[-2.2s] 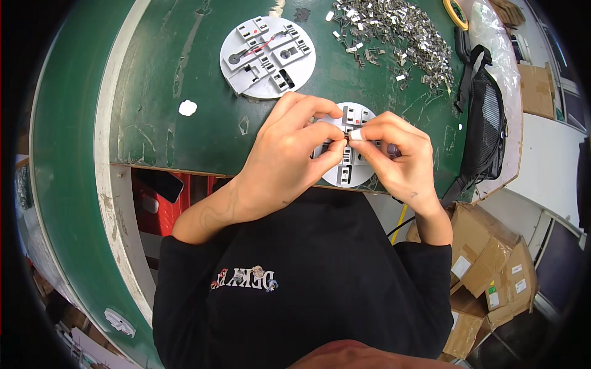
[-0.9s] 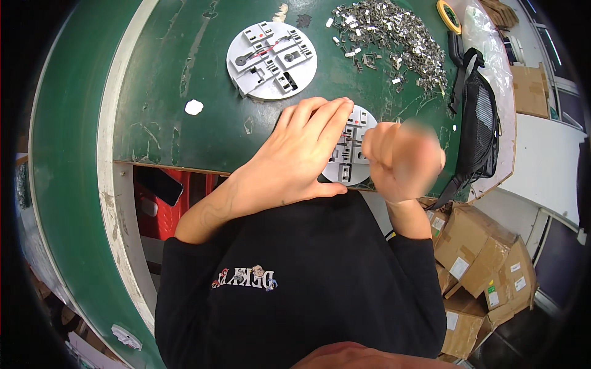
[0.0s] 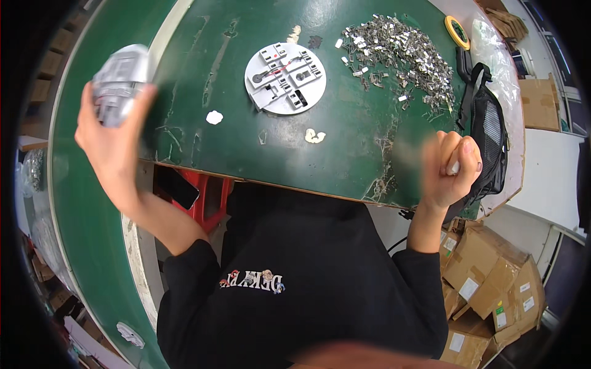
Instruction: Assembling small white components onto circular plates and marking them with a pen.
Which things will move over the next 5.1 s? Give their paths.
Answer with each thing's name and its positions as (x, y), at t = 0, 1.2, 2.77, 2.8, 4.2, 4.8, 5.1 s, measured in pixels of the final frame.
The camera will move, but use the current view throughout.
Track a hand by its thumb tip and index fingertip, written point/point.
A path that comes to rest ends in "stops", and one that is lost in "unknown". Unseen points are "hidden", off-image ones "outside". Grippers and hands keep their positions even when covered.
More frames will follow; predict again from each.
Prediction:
round white plastic plate: (121, 85) (110, 111) stops
round white plastic plate: (285, 78) (336, 149) (350, 138) stops
purple pen-like tool: hidden (389, 118) (431, 148) (432, 147) (397, 126) (367, 129) (372, 124)
small metal clip: hidden hidden (384, 121) (385, 121) (366, 107) (357, 102) (355, 100)
left hand: (148, 90)/(100, 80) (329, 186)/(351, 119) (371, 123)/(374, 125) (372, 125)/(374, 126) (351, 111)/(358, 107) (344, 103)/(350, 98) (341, 100)/(348, 96)
right hand: (458, 143)/(454, 171) (373, 122)/(373, 112) (390, 126)/(393, 115) (391, 126)/(394, 115) (378, 117)/(381, 112) (368, 117)/(364, 107) (370, 118)/(363, 104)

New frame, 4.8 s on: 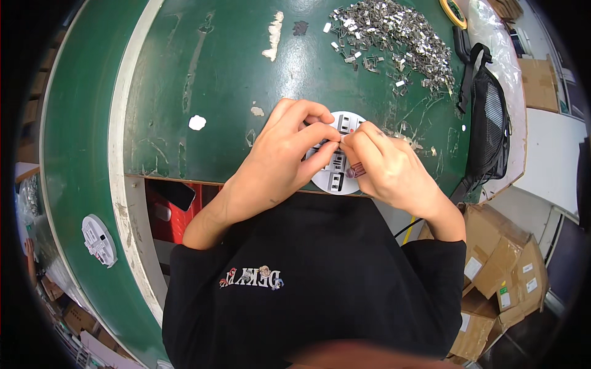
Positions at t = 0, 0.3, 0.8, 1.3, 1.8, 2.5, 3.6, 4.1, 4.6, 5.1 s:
purple pen-like tool: (356, 171) (362, 164) (454, 134) (426, 122) (428, 72) (420, 114) (400, 151) (390, 142) (365, 135) (366, 142)
small metal clip: hidden hidden hidden hidden hidden (364, 99) (364, 123) (354, 124) (347, 119) (349, 117)
left hand: (327, 147)/(333, 140) (323, 143)/(331, 137) (334, 173)/(342, 109) (335, 179)/(340, 96) (340, 171)/(338, 91) (346, 121)/(354, 101) (345, 129)/(351, 122) (335, 128)/(338, 121) stops
right hand: (357, 152)/(351, 147) (358, 152)/(349, 143) (380, 117)/(390, 141) (381, 94)/(388, 140) (404, 58)/(406, 68) (369, 109)/(369, 96) (372, 132)/(376, 132) (372, 129)/(369, 125) (366, 134)/(360, 127) (368, 131)/(362, 129)

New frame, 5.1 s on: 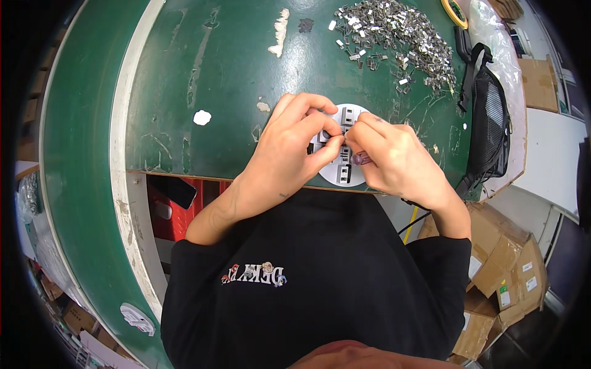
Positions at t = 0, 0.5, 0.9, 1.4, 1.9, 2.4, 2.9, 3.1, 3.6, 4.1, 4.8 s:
round white plastic plate: (344, 146) (344, 146) (344, 146) (219, 43) (75, 80) stops
round white plastic plate: hidden hidden hidden hidden hidden outside (278, 42) (285, 62) (360, 151) (356, 159) (352, 159)
round white plastic plate: hidden hidden hidden hidden outside outside (271, 60) (269, 69) stops
purple pen-like tool: (362, 159) (451, 157) (409, 150) (441, 158) (427, 168) (429, 147) (427, 111) (400, 87) (417, 79) (432, 127) (411, 132)
small metal clip: hidden hidden hidden hidden hidden hidden hidden hidden hidden (391, 133) (370, 139)
left hand: (332, 143)/(334, 137) (342, 179)/(351, 109) (338, 185)/(349, 105) (237, 82)/(184, 18) outside outside (223, 84)/(225, 79) (209, 92)/(223, 81) (302, 166)/(335, 146) (355, 173)/(361, 135) (355, 155)/(360, 150)
right hand: (363, 147)/(358, 146) (413, 128)/(415, 168) (371, 120)/(378, 161) (401, 150)/(424, 174) (389, 165)/(412, 182) (395, 132)/(417, 158) (409, 101)/(415, 110) (387, 86)/(386, 75) (400, 73)/(398, 62) (397, 131)/(392, 124) (378, 145)/(373, 143)

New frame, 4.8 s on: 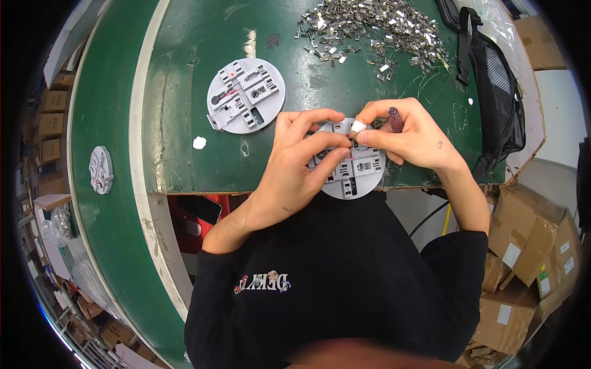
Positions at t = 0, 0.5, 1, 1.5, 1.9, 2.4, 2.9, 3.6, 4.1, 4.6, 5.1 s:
purple pen-like tool: (395, 120) (396, 121) (396, 134) (376, 170) (369, 175) (357, 181) (357, 171) (428, 64) (402, 87) (403, 80) (404, 77)
small metal clip: (353, 137) (352, 136) (358, 150) (344, 147) (336, 148) hidden hidden hidden hidden hidden hidden
left hand: (342, 155)/(346, 149) (343, 155)/(347, 148) (346, 162)/(350, 154) (331, 158)/(333, 149) (323, 158)/(326, 148) (322, 156)/(326, 146) (322, 154)/(327, 144) (346, 179)/(337, 115) (345, 190)/(331, 109) (346, 189)/(332, 111) (347, 176)/(326, 103)
right hand: (362, 141)/(358, 139) (359, 140)/(357, 138) (370, 150)/(370, 143) (366, 150)/(358, 144) (359, 152)/(348, 145) (360, 156)/(344, 147) (355, 150)/(342, 144) (365, 69)/(387, 116) (363, 59)/(380, 124) (422, 48)/(413, 76) (392, 80)/(390, 71)

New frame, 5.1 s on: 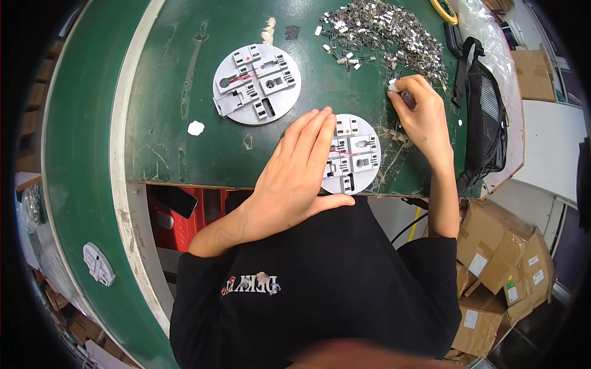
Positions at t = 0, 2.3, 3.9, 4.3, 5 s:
round white plastic plate: (346, 154) (346, 154) (346, 154) (346, 154) (68, 151)
purple pen-like tool: (407, 98) (369, 168) (426, 167) (416, 153) (412, 104)
left hand: (347, 191)/(339, 120) (320, 158)/(323, 151) (333, 196)/(324, 123) (333, 199)/(328, 121) (89, 140)/(60, 158)
right hand: (394, 98)/(394, 89) (346, 156)/(343, 150) (389, 152)/(373, 181) (393, 126)/(373, 157) (389, 87)/(390, 80)

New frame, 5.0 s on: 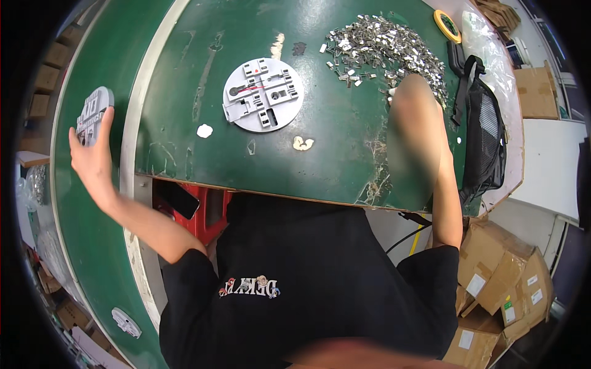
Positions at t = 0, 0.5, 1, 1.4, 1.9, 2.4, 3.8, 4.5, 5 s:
round white plastic plate: (94, 116) (100, 130) stops
round white plastic plate: (263, 95) (281, 99) (341, 151) (338, 143) stops
purple pen-like tool: (417, 115) (417, 105) (409, 140) (391, 144) (387, 143) (365, 159) (416, 105) (398, 83) (398, 112)
small metal clip: hidden hidden (367, 144) (350, 143) (349, 137) (334, 139) hidden hidden hidden
left hand: (115, 115)/(82, 127) (293, 136)/(270, 67) (335, 164)/(341, 130) (334, 153)/(340, 149) (331, 149)/(338, 143) (323, 148)/(329, 138) (338, 183)/(338, 111) (340, 186)/(338, 111) (344, 140)/(340, 100)
right hand: (399, 104)/(399, 97) (403, 103)/(401, 94) (377, 147)/(373, 138) (361, 150)/(356, 141) (358, 146)/(358, 138) (347, 147)/(346, 142) (387, 91)/(390, 133) (383, 79)/(383, 73) (366, 111)/(363, 103)

